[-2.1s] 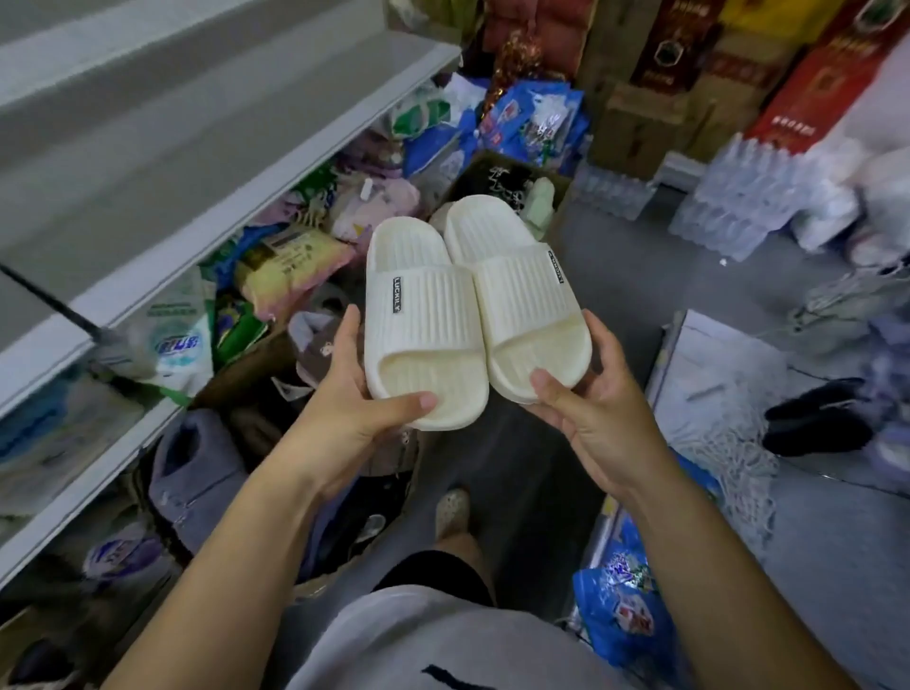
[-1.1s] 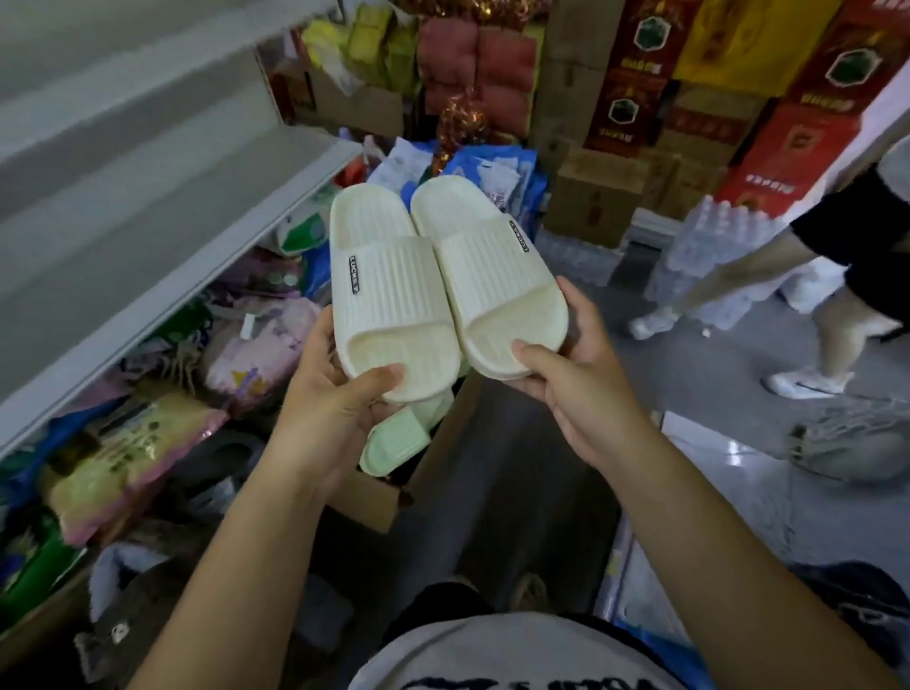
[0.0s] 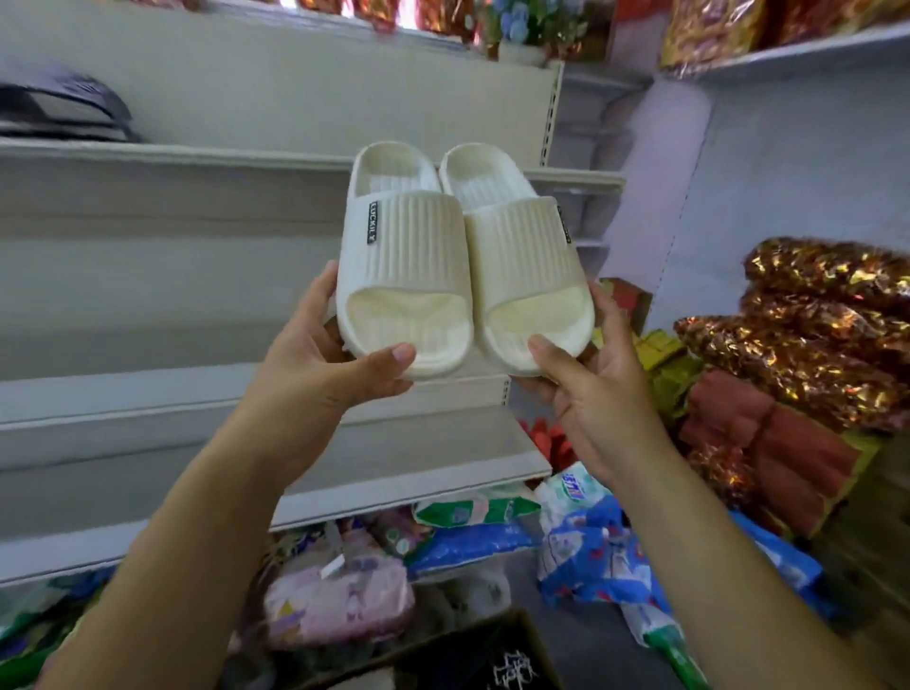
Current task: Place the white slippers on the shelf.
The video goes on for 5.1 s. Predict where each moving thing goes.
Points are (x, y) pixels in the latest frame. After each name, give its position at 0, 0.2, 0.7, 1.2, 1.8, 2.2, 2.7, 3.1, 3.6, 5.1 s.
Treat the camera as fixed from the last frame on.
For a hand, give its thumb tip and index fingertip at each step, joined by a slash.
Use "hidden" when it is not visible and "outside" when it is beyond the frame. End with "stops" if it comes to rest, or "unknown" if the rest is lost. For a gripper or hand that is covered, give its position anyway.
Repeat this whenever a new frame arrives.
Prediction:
cream ribbed slipper: (404, 260) (357, 193) (216, 118) (200, 107) (203, 115) (198, 121) (198, 121) (198, 121) hidden hidden
cream ribbed slipper: (518, 259) (471, 197) (332, 120) (292, 114) (284, 120) (289, 129) (289, 129) (289, 129) hidden hidden
left hand: (415, 362)/(373, 261) (377, 267)/(337, 198) (231, 156)/(229, 169) (208, 138)/(162, 115) (212, 138)/(180, 144) (196, 153)/(162, 119) (191, 300)/(148, 228) (154, 671)/(87, 601) outside unknown
right hand: (528, 346)/(568, 285) (485, 263)/(514, 211) (303, 154)/(324, 152) (254, 136)/(342, 133) (244, 135)/(330, 137) (269, 181)/(324, 152) (309, 300)/(326, 209) (246, 626)/(254, 507) outside unknown

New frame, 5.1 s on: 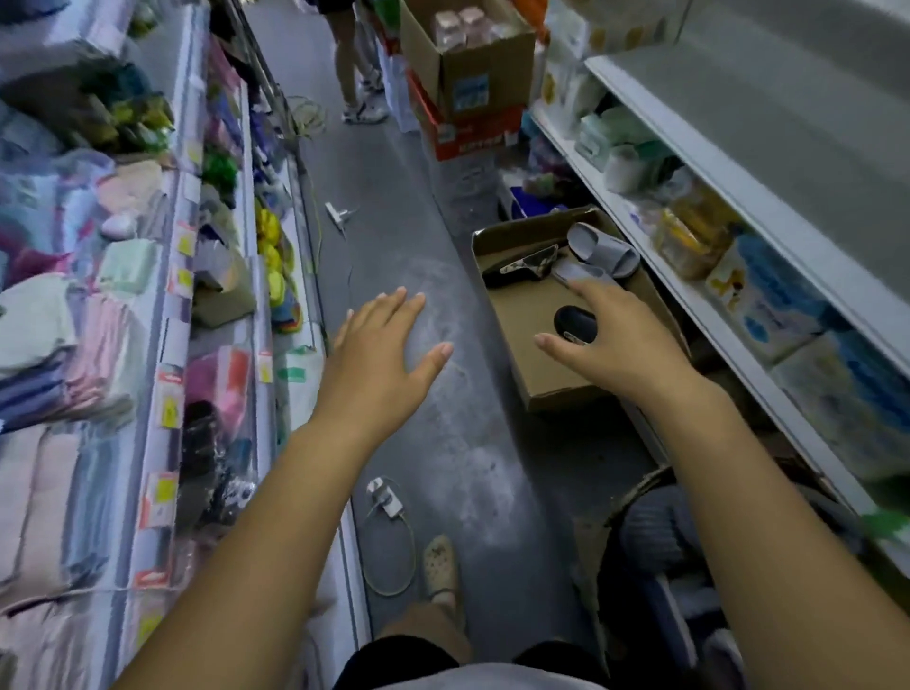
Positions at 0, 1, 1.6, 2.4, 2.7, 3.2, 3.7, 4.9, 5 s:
grayish-white slipper: (603, 249) (603, 249) (603, 249) (607, 248) (609, 237) (563, 295) (556, 307) (563, 202) (566, 193)
grayish-white slipper: (580, 275) (580, 275) (580, 275) (593, 284) (617, 288) (611, 302) (607, 308) (610, 213) (610, 205)
left hand: (445, 343)/(418, 292) (565, 196)/(568, 176) (594, 234)/(580, 238) (600, 238)/(590, 247) (604, 225)/(595, 236) (567, 285)/(562, 293) (554, 303)/(530, 293) (571, 177)/(571, 196) (574, 165)/(573, 187)
right hand: (537, 336)/(569, 276) (621, 227)/(647, 226) (607, 270)/(623, 286) (598, 289)/(601, 301) (617, 297)/(616, 306) (584, 315)/(590, 329) (583, 309)/(602, 343) (605, 207)/(615, 231) (603, 201)/(618, 223)

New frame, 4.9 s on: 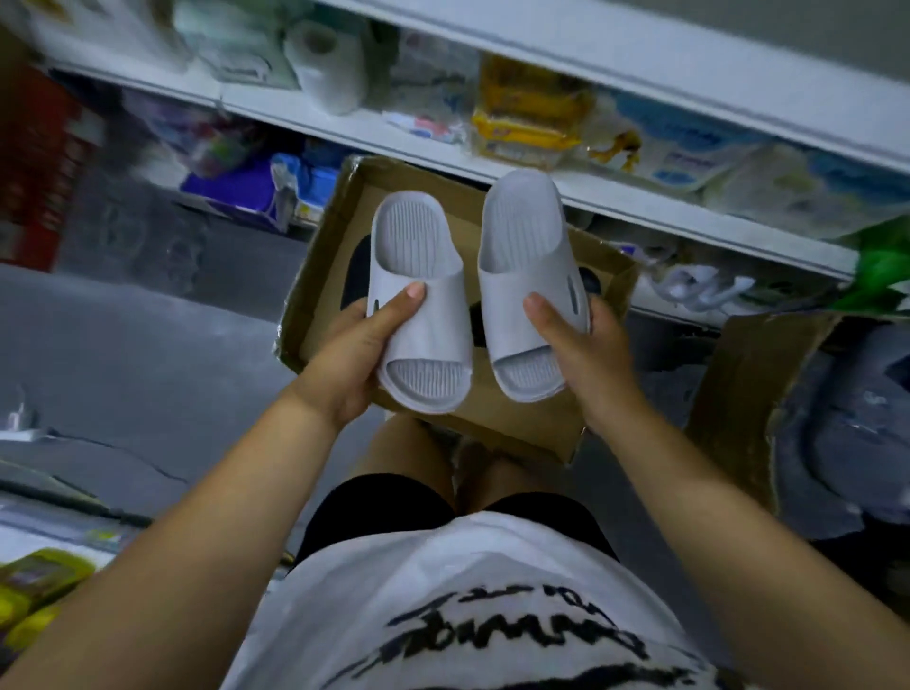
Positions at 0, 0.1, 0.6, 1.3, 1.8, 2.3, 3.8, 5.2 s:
grayish-white slipper: (421, 302) (435, 312) (376, 267) (874, 633) outside outside hidden hidden
grayish-white slipper: (530, 285) (550, 301) (516, 365) outside outside outside hidden hidden
left hand: (424, 291)/(427, 289) (439, 301)/(442, 300) (373, 298)/(381, 260) outside/(859, 580) outside outside unknown
right hand: (530, 297)/(546, 289) (550, 317)/(571, 303) (513, 411)/(551, 366) outside outside outside unknown

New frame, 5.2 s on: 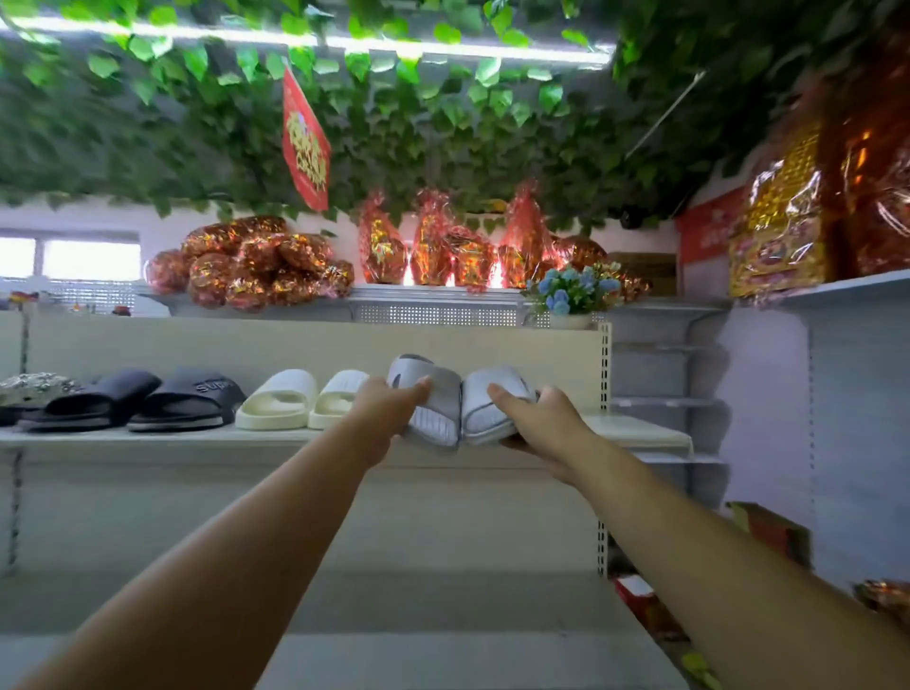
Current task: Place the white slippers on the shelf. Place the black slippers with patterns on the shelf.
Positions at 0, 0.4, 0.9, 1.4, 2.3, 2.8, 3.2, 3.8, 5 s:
grayish-white slipper: (427, 400) (437, 407) (433, 407) (430, 404) (372, 446) hidden hidden hidden hidden
grayish-white slipper: (493, 404) (485, 403) (482, 407) (481, 405) (443, 443) hidden hidden hidden hidden
left hand: (428, 379)/(403, 396) (422, 375)/(414, 407) (454, 412)/(421, 393) (451, 407)/(418, 409) outside/(357, 597) outside unknown
right hand: (488, 389)/(504, 401) (492, 382)/(512, 400) (477, 395)/(504, 409) (476, 394)/(507, 401) outside/(463, 591) outside unknown

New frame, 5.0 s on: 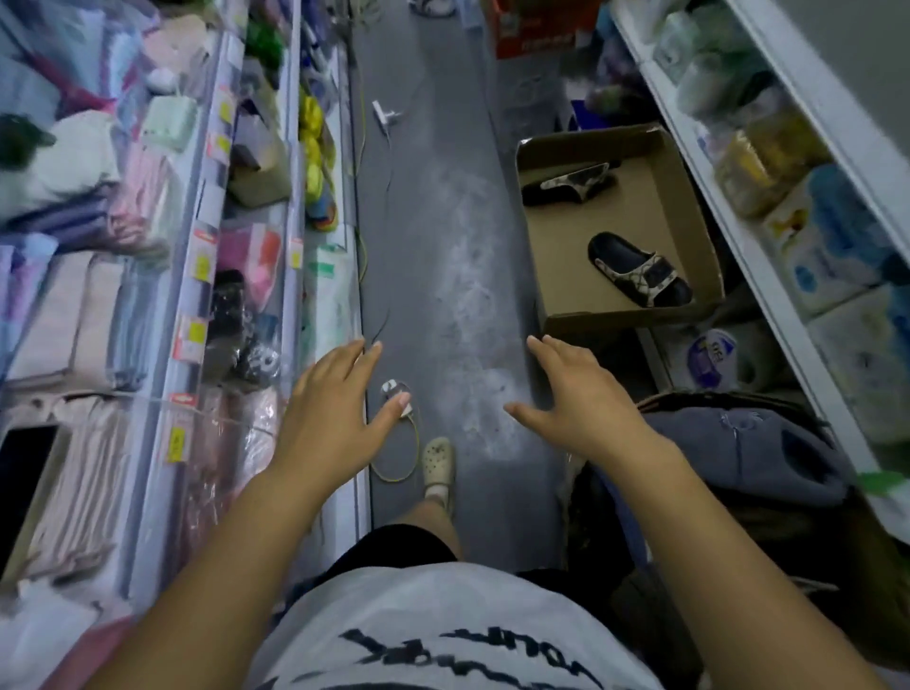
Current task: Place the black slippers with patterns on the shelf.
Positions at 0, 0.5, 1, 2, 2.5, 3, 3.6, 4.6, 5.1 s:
black slipper with patterned strap: (570, 184) (570, 184) (570, 184) (589, 174) (589, 180) (579, 220) (592, 260) (621, 246) (623, 236)
black slipper with patterned strap: (640, 272) (640, 272) (640, 272) (633, 248) (572, 232) (579, 233) (572, 233) (596, 190) (595, 199)
left hand: (403, 393)/(377, 347) (449, 207)/(446, 173) (559, 134)/(557, 116) (586, 183)/(575, 168) (593, 173)/(587, 187) (589, 202)/(579, 215) (560, 255)/(552, 260) (581, 213)/(563, 196) (569, 233)/(561, 238)
right hand: (505, 400)/(533, 329) (523, 268)/(567, 233) (610, 198)/(647, 190) (649, 247)/(642, 271) (598, 239)/(602, 262) (618, 227)/(618, 244) (628, 271)/(620, 293) (619, 268)/(610, 281) (601, 262)/(604, 263)

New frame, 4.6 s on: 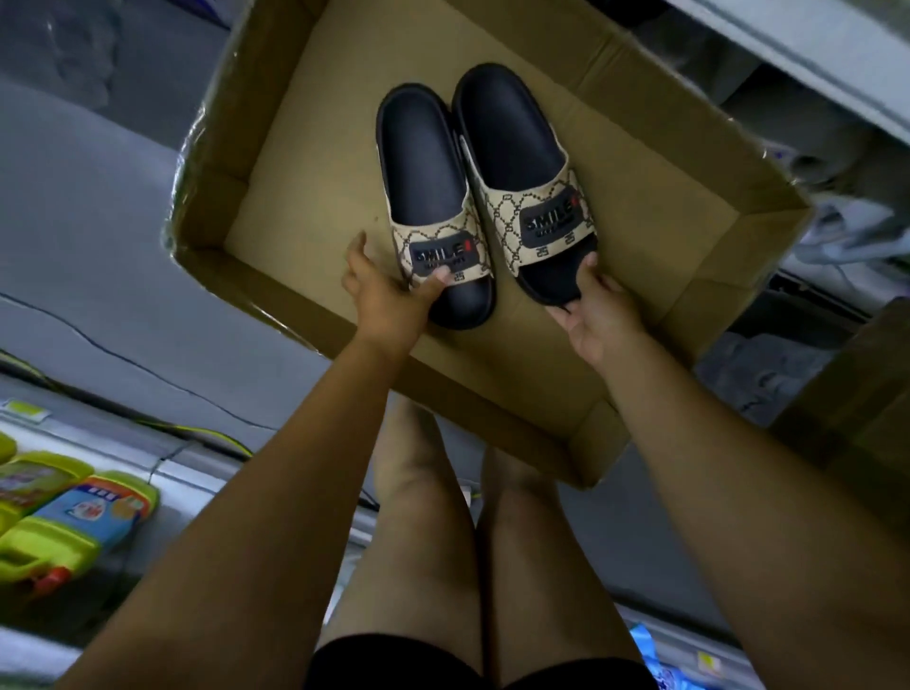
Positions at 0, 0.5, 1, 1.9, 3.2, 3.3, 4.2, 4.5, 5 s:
black slipper with patterned strap: (525, 185) (522, 183) (616, 243) hidden outside outside hidden hidden hidden
black slipper with patterned strap: (434, 208) (436, 203) (425, 262) hidden hidden hidden hidden hidden hidden
left hand: (455, 268)/(367, 234) (464, 301)/(447, 295) (415, 367)/(419, 339) unknown
right hand: (581, 255)/(570, 264) (552, 281)/(553, 271) (626, 352)/(621, 333) outside outside outside unknown

